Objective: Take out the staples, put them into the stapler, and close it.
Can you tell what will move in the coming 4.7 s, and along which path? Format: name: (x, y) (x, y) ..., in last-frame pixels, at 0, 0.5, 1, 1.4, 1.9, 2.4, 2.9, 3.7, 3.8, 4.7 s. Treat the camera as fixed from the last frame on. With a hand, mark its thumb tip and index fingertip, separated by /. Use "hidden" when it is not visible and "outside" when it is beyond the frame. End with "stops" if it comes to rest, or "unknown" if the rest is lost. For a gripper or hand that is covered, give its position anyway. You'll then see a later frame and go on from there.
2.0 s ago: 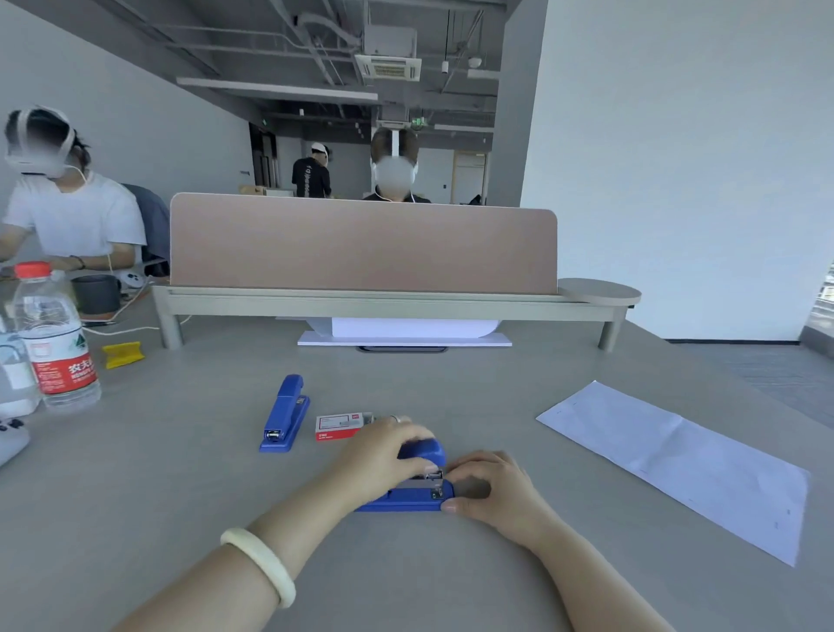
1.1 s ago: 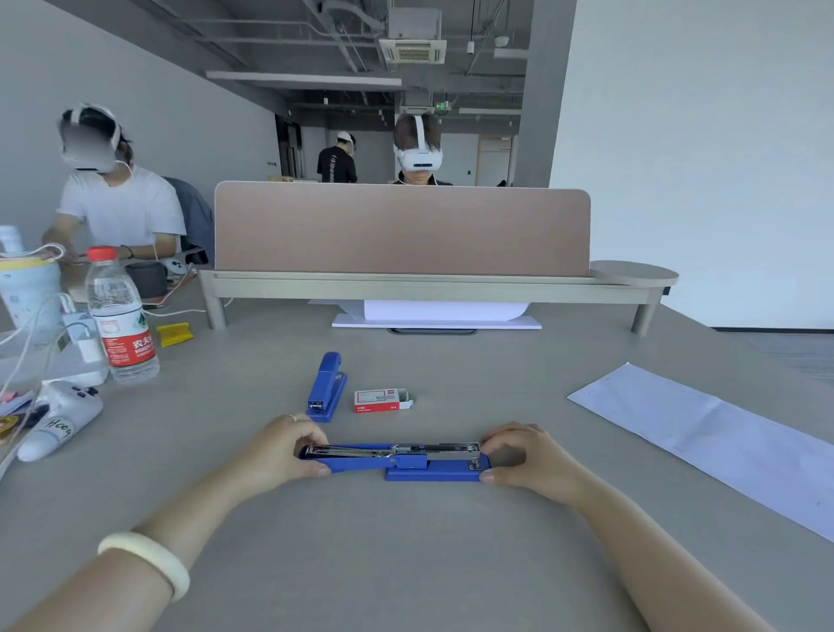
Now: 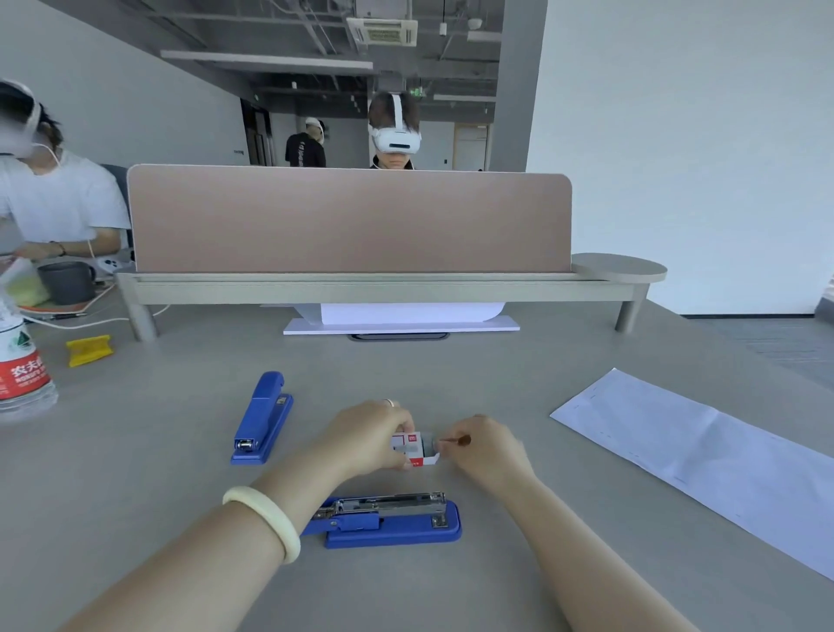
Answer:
red and white staple box: (410, 448) (408, 449) (406, 446) (346, 445) stops
strip of staples: hidden hidden (452, 430) (442, 417) (440, 417) (418, 414) hidden hidden hidden hidden
left hand: (413, 457)/(412, 428) (414, 455)/(414, 426) (406, 453)/(407, 428) (415, 402)/(409, 390) (441, 409)/(437, 408) (419, 407)/(417, 407) (422, 478)/(420, 470) (428, 480)/(429, 478) stops
right hand: (441, 440)/(448, 452) (445, 446)/(454, 450) (455, 428)/(464, 448) (446, 412)/(444, 423) (442, 406)/(440, 420) (464, 413)/(452, 419) (449, 543)/(445, 511) (446, 534)/(446, 510) stops

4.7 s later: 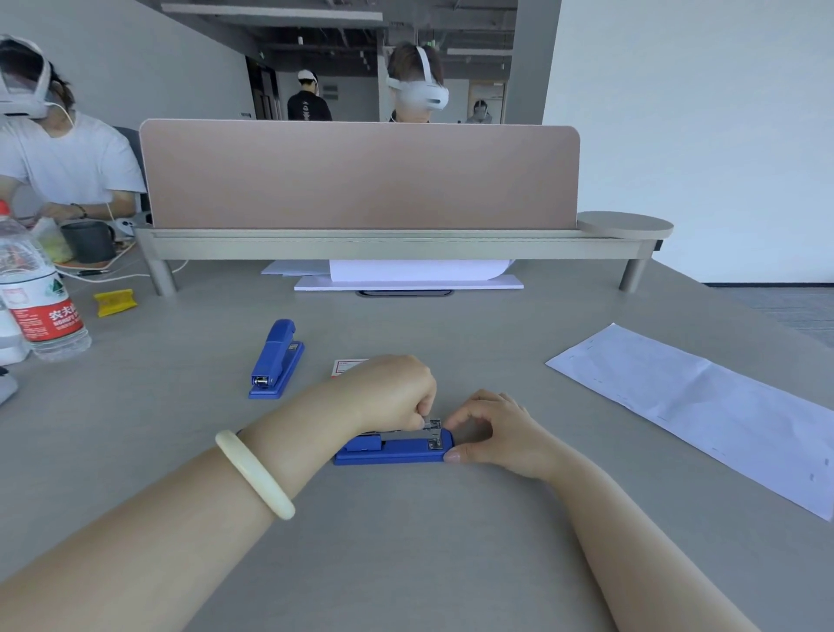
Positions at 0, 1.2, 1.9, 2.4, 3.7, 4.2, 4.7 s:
blue stapler: (380, 448) (380, 448) (380, 449) (403, 452) (392, 453) (369, 440) (369, 436)
left hand: (423, 408)/(426, 408) (422, 416)/(422, 410) (415, 417)/(416, 409) (419, 422)/(414, 422) (423, 439)/(427, 409) (287, 470)/(292, 446) (291, 404)/(289, 380)

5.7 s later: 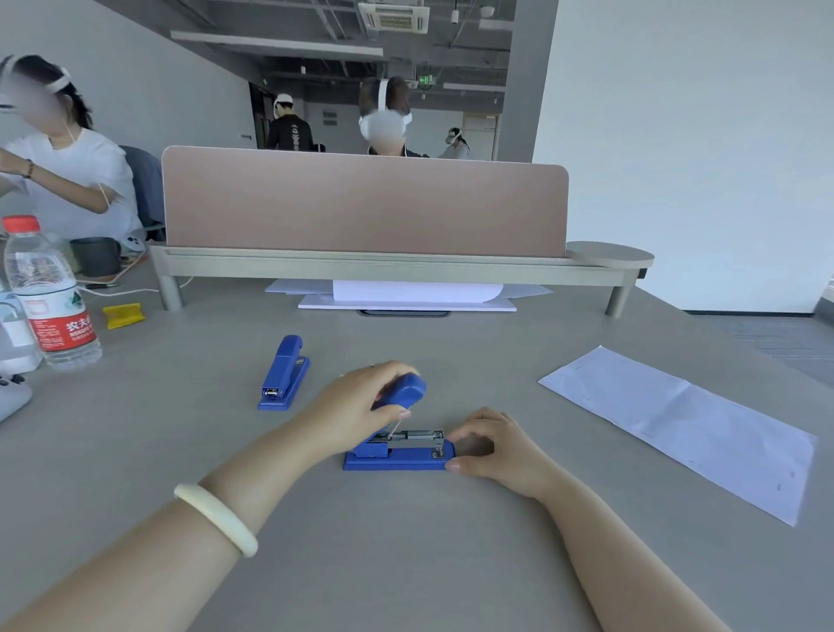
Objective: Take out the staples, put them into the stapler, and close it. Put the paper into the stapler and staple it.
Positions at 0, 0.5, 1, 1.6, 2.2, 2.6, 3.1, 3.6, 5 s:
blue stapler: (396, 443) (429, 443) (427, 437) (435, 433) (424, 448) (424, 438) (420, 443) (418, 441) (434, 442)
white paper sheets: (678, 417) (678, 417) (678, 417) (675, 422) (592, 499) (587, 498) (610, 503) (596, 515) (573, 539)
left hand: (405, 408)/(417, 381) (430, 429)/(443, 395) (419, 434)/(422, 391) (414, 444)/(426, 402) (412, 442)/(426, 411) (409, 441)/(422, 410) (411, 439)/(419, 409) (411, 438)/(423, 406) (472, 392)/(462, 374)
right hand: (447, 467)/(441, 447) (446, 464)/(442, 444) (555, 418)/(569, 382) (633, 435)/(600, 405) (539, 454)/(533, 415) (531, 420)/(523, 415) (549, 434)/(547, 448) (533, 439)/(529, 450) (539, 415)/(536, 393)

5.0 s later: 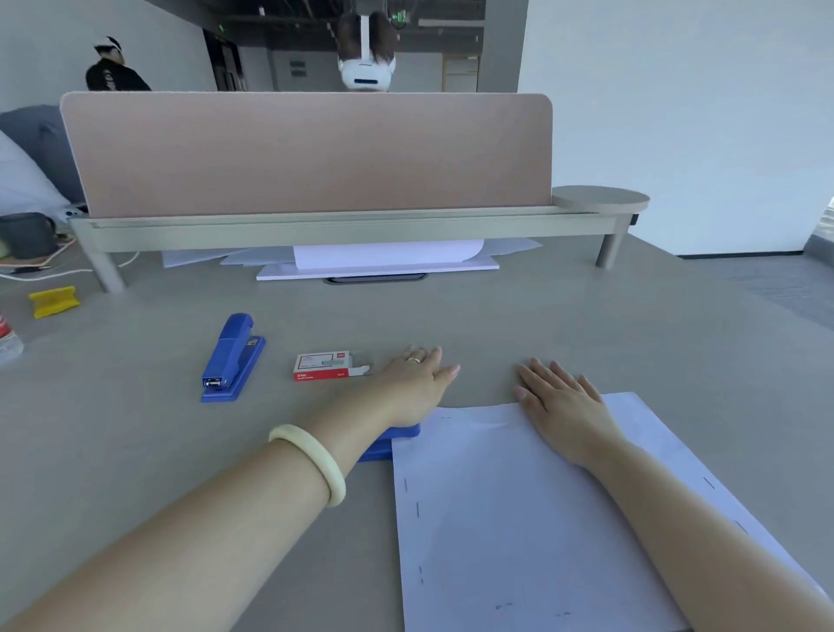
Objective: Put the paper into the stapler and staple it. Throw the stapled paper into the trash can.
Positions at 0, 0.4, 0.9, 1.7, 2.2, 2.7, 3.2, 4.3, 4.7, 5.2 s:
blue stapler: (388, 440) (390, 440) (358, 441) (206, 459) (205, 480) stops
white paper sheets: (560, 521) (562, 518) (560, 514) (583, 514) (554, 513) (492, 390) (525, 456) (473, 446) (501, 390) (447, 388)
left hand: (445, 367)/(435, 345) (436, 379)/(434, 349) (399, 423)/(394, 406) (354, 471)/(383, 407) (389, 396)/(418, 410) (382, 321)/(370, 321) (400, 295)/(367, 334) (375, 322)/(361, 348) (434, 446)/(444, 426) (369, 334)/(379, 316)
right hand: (522, 386)/(519, 360) (523, 388)/(521, 361) (525, 381)/(522, 361) (485, 425)/(475, 426) (474, 410)/(450, 391) (569, 420)/(538, 331) (592, 281)/(599, 334) (557, 275)/(573, 328) (591, 241)/(619, 306) (544, 338)/(523, 314)

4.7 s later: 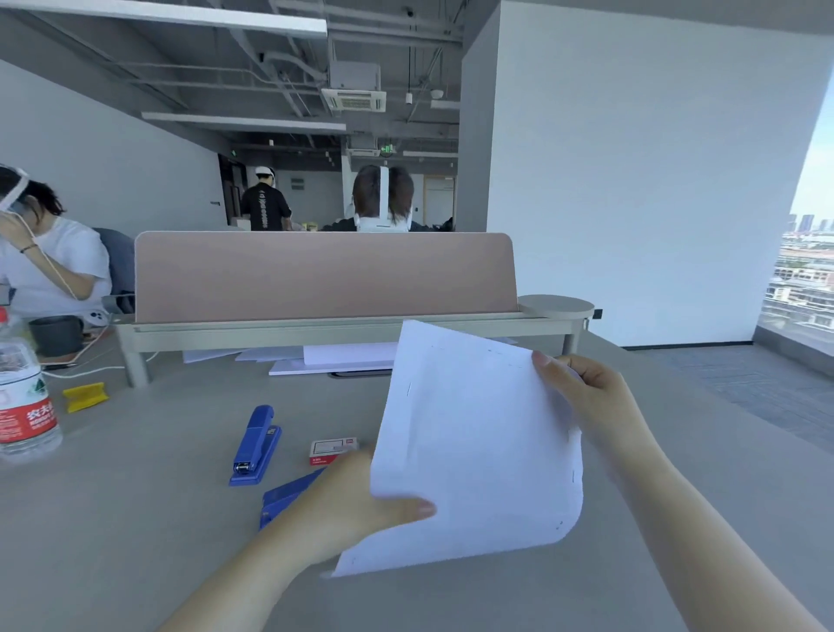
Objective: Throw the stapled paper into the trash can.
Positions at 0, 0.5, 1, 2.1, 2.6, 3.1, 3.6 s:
white paper sheets: (480, 450) (444, 449) (485, 508) outside outside outside outside
left hand: (438, 498)/(445, 482) (389, 418)/(394, 406) (393, 453)/(395, 455) (756, 537)/(737, 540) outside outside outside
right hand: (532, 355)/(554, 397) (508, 419)/(495, 403) (555, 444)/(535, 441) outside outside outside outside

